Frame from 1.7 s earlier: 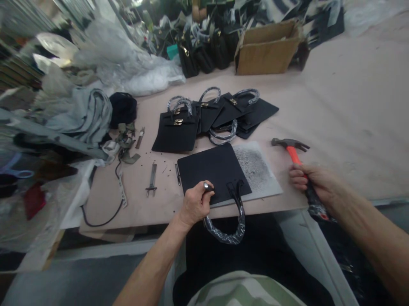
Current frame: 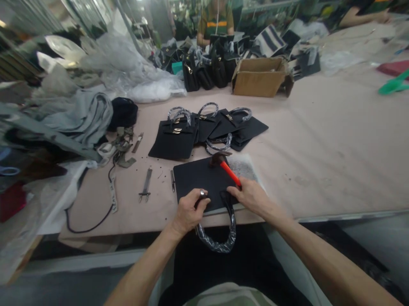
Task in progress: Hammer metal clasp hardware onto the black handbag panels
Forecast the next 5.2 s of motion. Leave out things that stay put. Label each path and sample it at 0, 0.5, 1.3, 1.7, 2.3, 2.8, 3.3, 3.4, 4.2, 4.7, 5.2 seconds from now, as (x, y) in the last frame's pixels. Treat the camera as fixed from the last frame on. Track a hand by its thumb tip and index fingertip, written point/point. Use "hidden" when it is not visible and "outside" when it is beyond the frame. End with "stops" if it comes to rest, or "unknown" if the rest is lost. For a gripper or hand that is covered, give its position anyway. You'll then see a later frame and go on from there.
red-handled claw hammer: (235, 179) (235, 180) (234, 179) (234, 179) (238, 177) (293, 176) (305, 188) (258, 200) (227, 178) (229, 178) (231, 176)
flat steel chisel punch: (203, 195) (201, 200) (200, 194) (203, 191) (207, 192) (209, 190) (210, 190) (211, 192) (175, 180) (159, 190) (161, 194)
left hand: (206, 199)/(207, 195) (204, 199)/(206, 197) (206, 196)/(207, 193) (207, 194)/(210, 193) (210, 195)/(213, 194) (211, 196)/(213, 195) (211, 195)/(213, 195) (211, 195)/(213, 197) (179, 178)/(178, 179) (163, 190)/(162, 190) (172, 180)/(172, 181)
right hand: (231, 186)/(238, 189) (230, 185)/(237, 186) (231, 185)/(237, 187) (231, 185)/(237, 187) (239, 179)/(244, 190) (278, 197)/(283, 210) (273, 206)/(279, 217) (258, 210)/(273, 220) (223, 188)/(231, 186) stops

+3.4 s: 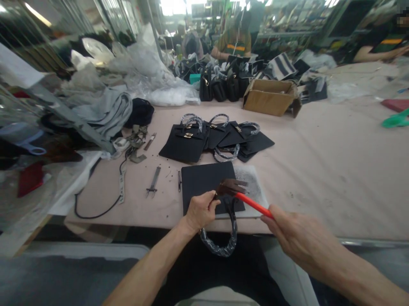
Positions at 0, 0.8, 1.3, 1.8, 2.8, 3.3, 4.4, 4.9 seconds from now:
red-handled claw hammer: (261, 208) (229, 187) (231, 187) (234, 185) (231, 187) (232, 186) (283, 201) (285, 201)
flat steel chisel punch: (216, 196) (184, 180) (165, 188) (167, 191) stops
thin round hole punch: (180, 180) (180, 180) (180, 180) (178, 176) (205, 192) (209, 193) (214, 196) (215, 196)
left hand: (215, 199)/(217, 201) (189, 178)/(186, 179) (169, 188)/(168, 189) (178, 180)/(178, 181) (209, 190)/(208, 191) (211, 196)/(214, 197) (215, 200)/(218, 201) unknown
right hand: (262, 216)/(274, 228) (227, 195)/(234, 193) (227, 194)/(234, 194) (228, 192)/(235, 194) (227, 193)/(234, 194) (229, 191)/(234, 194) (267, 214)/(267, 219) unknown

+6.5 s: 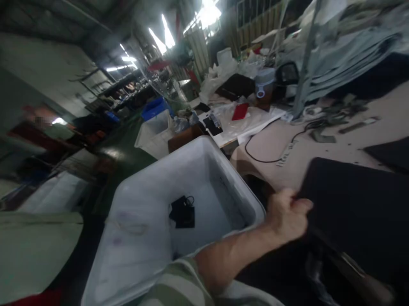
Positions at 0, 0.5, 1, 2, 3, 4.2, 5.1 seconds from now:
black handbag panel with wrapped handle: (355, 217) (185, 207) stops
flat steel chisel punch: (353, 210) (353, 210) (353, 210) (353, 210) (353, 210) (343, 209) (347, 209)
thin round hole punch: hidden (371, 196) (371, 196) (371, 196) (371, 196) (371, 194) (390, 207)

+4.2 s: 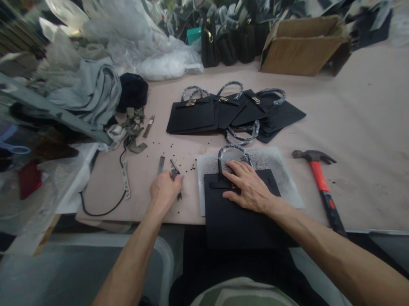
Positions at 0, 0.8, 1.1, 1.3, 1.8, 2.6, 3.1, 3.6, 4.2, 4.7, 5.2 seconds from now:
thin round hole punch: (174, 167) (185, 166) stops
two-pronged metal punch: (160, 167) (160, 167) (160, 167) (161, 165) (161, 172) (195, 190) (197, 189) (196, 187) (197, 190) (199, 190) (203, 181)
left hand: (180, 175)/(174, 178) (183, 183)/(178, 183) unknown

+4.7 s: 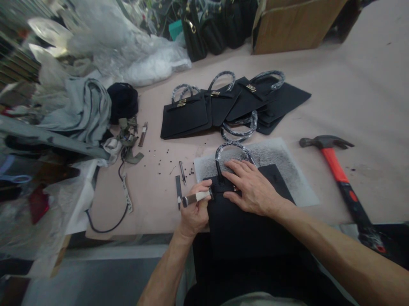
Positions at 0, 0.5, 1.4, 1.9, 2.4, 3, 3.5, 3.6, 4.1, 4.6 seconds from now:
red-handled claw hammer: (341, 180) (341, 180) (346, 183) (391, 153) (355, 167) (338, 174) (343, 177) stops
two-pronged metal punch: (197, 197) (201, 187) (211, 180) (213, 179) (213, 180) (210, 184) (188, 183) (196, 181) (252, 178) (254, 178)
left hand: (206, 195)/(208, 192) (209, 189)/(213, 187) (212, 190)/(218, 185) (214, 190)/(220, 187) (214, 190)/(220, 187) (214, 191)/(219, 185) (209, 188)/(209, 183) (218, 184)/(217, 179) (267, 178)/(272, 174) (268, 178)/(272, 175)
right hand: (226, 192)/(223, 174) (226, 193)/(222, 174) (343, 189)/(355, 195) (363, 186)/(346, 197) unknown

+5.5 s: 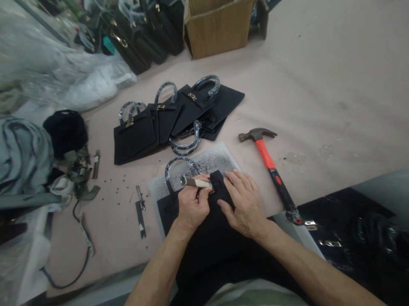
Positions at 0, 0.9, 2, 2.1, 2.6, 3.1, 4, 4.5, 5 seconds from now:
red-handled claw hammer: (272, 168) (274, 171) (278, 200) (279, 206) (267, 159) (270, 162) stops
black handbag panel with gold clasp straps: (204, 228) (204, 228) (204, 228) (204, 228) (204, 228) (204, 228) (206, 224) (196, 230) (198, 228)
two-pronged metal punch: (197, 183) (207, 182) (214, 176) (215, 179) (211, 177) (153, 174) (116, 204) stops
left hand: (206, 185)/(210, 184) (212, 189)/(215, 186) (213, 188)/(217, 188) (213, 188)/(217, 188) (213, 188)/(216, 187) (162, 179)/(168, 177) (171, 211)/(176, 212) (165, 204)/(166, 208) (160, 209)/(163, 210)
right hand: (220, 199)/(220, 179) (273, 180)/(278, 169) unknown

